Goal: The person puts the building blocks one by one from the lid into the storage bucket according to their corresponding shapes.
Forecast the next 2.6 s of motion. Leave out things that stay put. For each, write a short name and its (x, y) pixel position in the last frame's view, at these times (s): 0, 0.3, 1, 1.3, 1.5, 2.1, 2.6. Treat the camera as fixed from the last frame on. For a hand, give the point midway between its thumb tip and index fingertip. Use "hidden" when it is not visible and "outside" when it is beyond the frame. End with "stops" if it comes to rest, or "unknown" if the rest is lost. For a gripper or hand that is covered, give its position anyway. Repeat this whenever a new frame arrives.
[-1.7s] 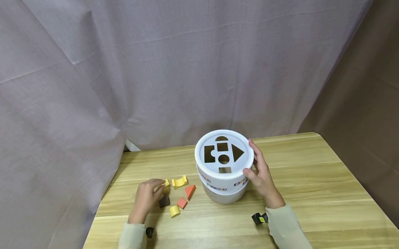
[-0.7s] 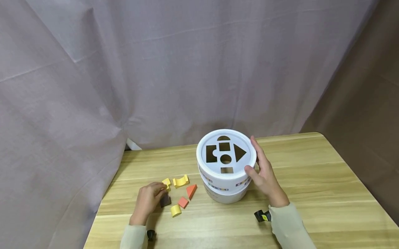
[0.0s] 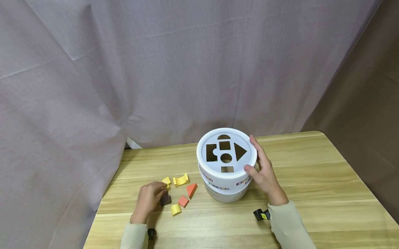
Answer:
small yellow block: (167, 188) (168, 187) (167, 170) (173, 164) (176, 161) (186, 154) (200, 153)
left hand: (174, 187) (174, 186) (174, 172) (179, 165) (183, 162) (192, 156) (206, 155)

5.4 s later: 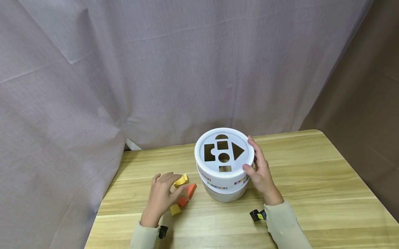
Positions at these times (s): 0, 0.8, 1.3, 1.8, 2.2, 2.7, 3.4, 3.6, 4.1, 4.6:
orange rectangular block: (183, 201) (183, 201) (183, 200) (185, 200) (184, 200) (183, 197) (179, 188) (178, 182) (176, 175) (179, 167)
left hand: (192, 181) (190, 197) (190, 204) (192, 203) (191, 200) (190, 196) (187, 188) (187, 184) (184, 176) (186, 168)

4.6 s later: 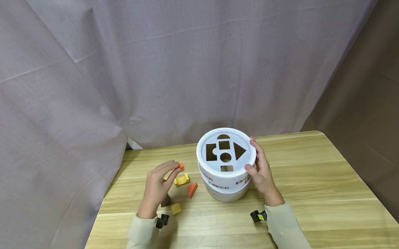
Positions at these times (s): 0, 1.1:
orange rectangular block: (181, 167) (208, 159)
left hand: (188, 168) (213, 161)

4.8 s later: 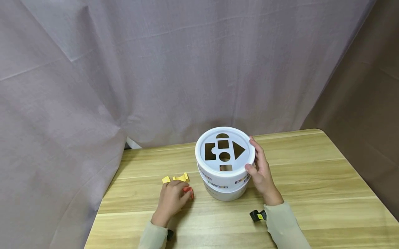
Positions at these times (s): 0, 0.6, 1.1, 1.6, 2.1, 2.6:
orange triangular block: (190, 192) (190, 193) (188, 184) (183, 165) (184, 160) (184, 152)
left hand: (198, 188) (201, 193) (198, 184) (194, 167) (194, 162) (195, 153)

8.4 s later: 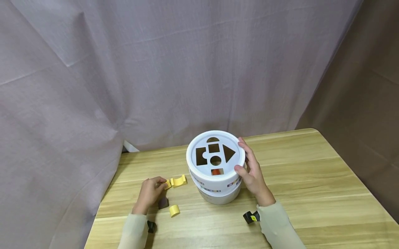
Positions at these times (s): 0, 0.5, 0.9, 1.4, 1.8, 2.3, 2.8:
yellow cube block: (168, 185) (165, 184) (165, 174) (167, 167) (168, 162) (173, 152) (187, 149)
left hand: (174, 182) (173, 180) (173, 173) (175, 166) (175, 162) (180, 154) (193, 150)

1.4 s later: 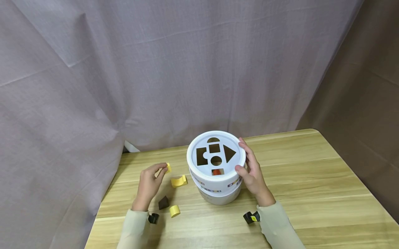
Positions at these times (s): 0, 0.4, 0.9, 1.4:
yellow cube block: (168, 167) (169, 162) (174, 152) (188, 148)
left hand: (175, 167) (176, 162) (181, 154) (193, 150)

